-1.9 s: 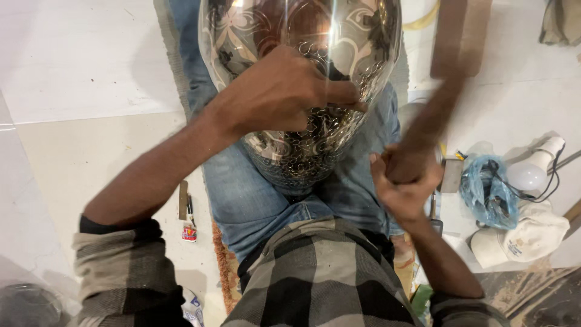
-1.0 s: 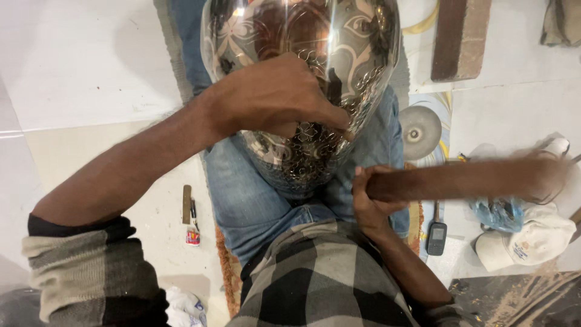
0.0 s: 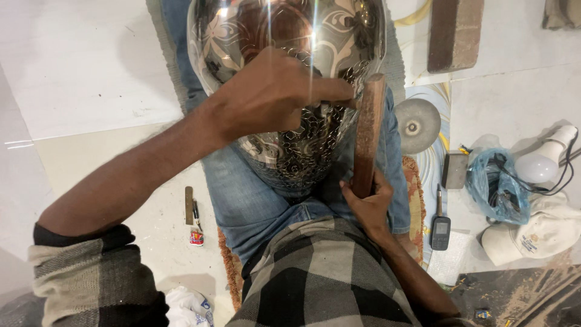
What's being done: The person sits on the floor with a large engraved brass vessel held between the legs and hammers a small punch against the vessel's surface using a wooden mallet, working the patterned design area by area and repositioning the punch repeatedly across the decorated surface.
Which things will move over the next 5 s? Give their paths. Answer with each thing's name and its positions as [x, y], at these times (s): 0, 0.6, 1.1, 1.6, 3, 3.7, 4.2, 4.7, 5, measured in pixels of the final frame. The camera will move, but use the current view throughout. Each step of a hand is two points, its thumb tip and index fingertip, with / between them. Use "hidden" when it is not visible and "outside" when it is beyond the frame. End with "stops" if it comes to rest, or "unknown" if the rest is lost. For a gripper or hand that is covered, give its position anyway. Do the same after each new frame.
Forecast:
wooden mallet stick: [369, 136] [424, 149] [375, 99] [341, 59] [297, 61] [377, 104] [425, 164] [359, 128] [385, 120]
small metal punch: [343, 104] [342, 116] [340, 105] [301, 82] hidden [339, 115] [336, 127] [330, 123] [318, 73]
left hand: [295, 87]/[349, 89] [307, 92]/[357, 105] [297, 95]/[343, 97] [282, 103]/[293, 74] [282, 108]/[300, 84] [290, 103]/[328, 105] [303, 100]/[346, 119] [299, 104]/[340, 116] [310, 82]/[335, 65]
right hand: [341, 181]/[353, 171] [360, 163]/[373, 158] [379, 159]/[392, 147] [409, 135]/[419, 116] [401, 124]/[408, 98] [361, 163]/[373, 152] [345, 160]/[357, 160] [339, 153]/[348, 152] [339, 159]/[353, 147]

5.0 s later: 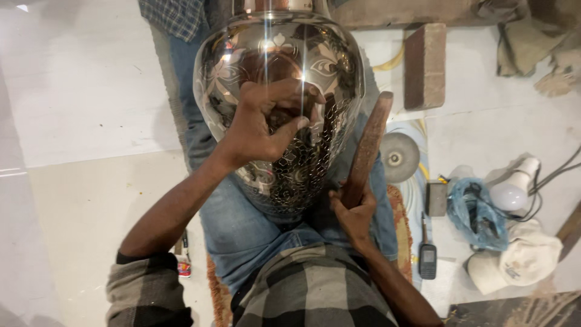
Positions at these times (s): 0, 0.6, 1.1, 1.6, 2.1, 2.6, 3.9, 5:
wooden mallet stick: [369, 150] [361, 153] [354, 153] [407, 166] [335, 101] [298, 95] [304, 103] [358, 129]
small metal punch: [307, 107] [328, 124] [332, 134] [333, 137] [302, 120] [277, 125] hidden [319, 143]
left hand: [300, 115]/[321, 100] [294, 121]/[336, 116] [317, 126]/[349, 127] [312, 120]/[349, 131] [286, 126]/[306, 113] [275, 125]/[275, 112] [288, 136]/[309, 109] [281, 134]/[328, 134]
right hand: [328, 186]/[341, 175] [334, 192]/[345, 179] [334, 193]/[344, 182] [349, 180]/[363, 174] [393, 165]/[395, 136] [384, 151]/[377, 120] [384, 153]/[391, 128] [346, 185]/[360, 176]

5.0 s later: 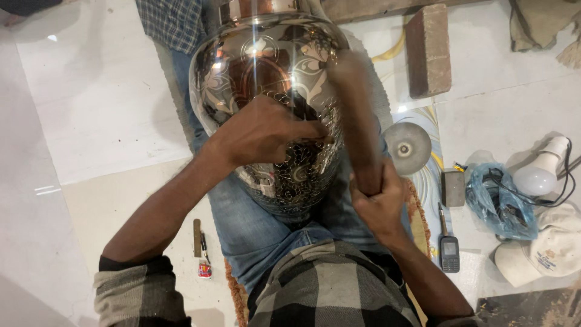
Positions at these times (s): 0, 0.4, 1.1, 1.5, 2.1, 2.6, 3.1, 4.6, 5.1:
wooden mallet stick: [358, 123] [364, 145] [368, 154] [359, 116] [307, 78] [278, 100] [272, 135] [305, 56] [372, 61]
small metal punch: [316, 141] [309, 105] [329, 128] [325, 119] [286, 113] hidden hidden [305, 113] [312, 114]
left hand: [278, 135]/[325, 130] [299, 110]/[323, 88] [301, 119]/[339, 121] [284, 120]/[328, 111] [275, 127]/[289, 105] [272, 124]/[264, 110] [283, 132]/[271, 122] [287, 126]/[309, 103] [284, 127]/[313, 106]
right hand: [350, 180]/[364, 171] [349, 192]/[360, 179] [352, 190]/[368, 186] [374, 174]/[381, 165] [389, 148]/[397, 121] [379, 138]/[377, 110] [372, 134]/[369, 105] [372, 130]/[377, 110] [370, 125]/[383, 111]

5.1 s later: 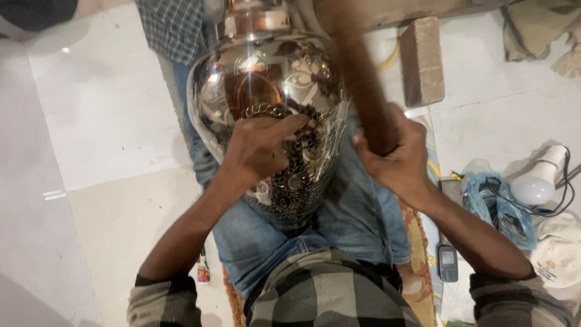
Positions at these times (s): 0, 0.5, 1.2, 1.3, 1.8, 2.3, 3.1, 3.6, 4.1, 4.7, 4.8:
wooden mallet stick: [360, 74] [337, 136] [357, 156] [353, 153] [430, 132] [298, 103] [227, 115] [237, 130] [285, 113] [330, 58] [294, 103]
small metal punch: [304, 125] [287, 119] [319, 120] [319, 121] [320, 129] hidden hidden hidden hidden [298, 113] [300, 114]
left hand: [278, 138]/[304, 118] [281, 127]/[293, 121] [282, 125]/[323, 111] [282, 124]/[325, 113] [284, 126]/[327, 123] [271, 126]/[284, 100] [267, 141]/[265, 127] [279, 134]/[275, 138] [274, 137]/[281, 119] [273, 135]/[290, 105] [275, 131]/[292, 108]
right hand: [361, 136]/[373, 122] [348, 184]/[355, 175] [344, 195]/[357, 185] [344, 193]/[358, 182] [363, 171]/[370, 168] [384, 146]/[385, 119] [353, 145]/[342, 116] [353, 142]/[344, 117] [390, 133]/[391, 122] [372, 130]/[378, 107] [378, 149]/[384, 125]

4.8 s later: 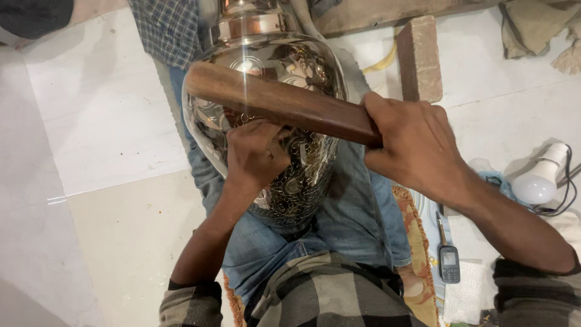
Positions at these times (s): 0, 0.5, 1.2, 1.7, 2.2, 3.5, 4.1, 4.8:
wooden mallet stick: [289, 105] [302, 112] [352, 164] [413, 199] [359, 147] [229, 106] [264, 96] [256, 93]
small metal punch: [296, 116] [306, 120] [319, 126] [323, 142] [321, 132] hidden hidden hidden
left hand: [271, 134]/[287, 110] [266, 132]/[284, 122] [292, 118]/[334, 121] [306, 131]/[317, 140] [293, 122]/[330, 129] [266, 147]/[258, 120] [267, 128]/[263, 114] [265, 127]/[273, 112]
right hand: [375, 150]/[380, 126] [365, 168]/[365, 147] [328, 197]/[337, 183] [345, 180]/[368, 174] [344, 181]/[353, 176] [376, 130]/[378, 109] [378, 131]/[375, 105] [366, 105]/[366, 83]

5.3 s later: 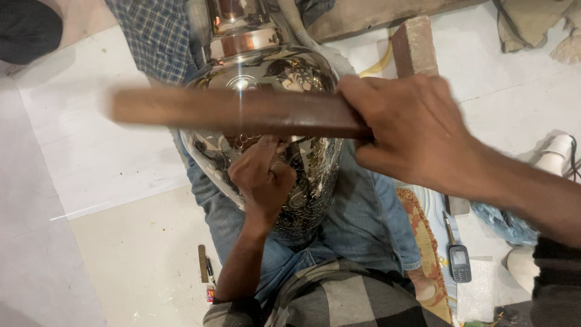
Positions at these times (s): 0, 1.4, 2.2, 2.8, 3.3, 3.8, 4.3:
wooden mallet stick: [247, 112] [393, 128] [380, 159] [374, 180] [382, 159] [364, 127] [326, 64]
small metal punch: hidden [314, 128] [327, 145] [325, 157] [325, 151] [315, 128] [282, 122]
left hand: [272, 159]/[274, 133] [278, 133]/[324, 124] [299, 136]/[333, 144] [305, 139]/[325, 155] [289, 135]/[322, 148] [277, 131]/[318, 121] [269, 147]/[279, 110]
right hand: [368, 133]/[365, 111] [351, 193]/[360, 179] [330, 190]/[342, 182] [337, 183]/[348, 188] [341, 184]/[353, 179] [370, 186]/[373, 172] [383, 136]/[388, 121]

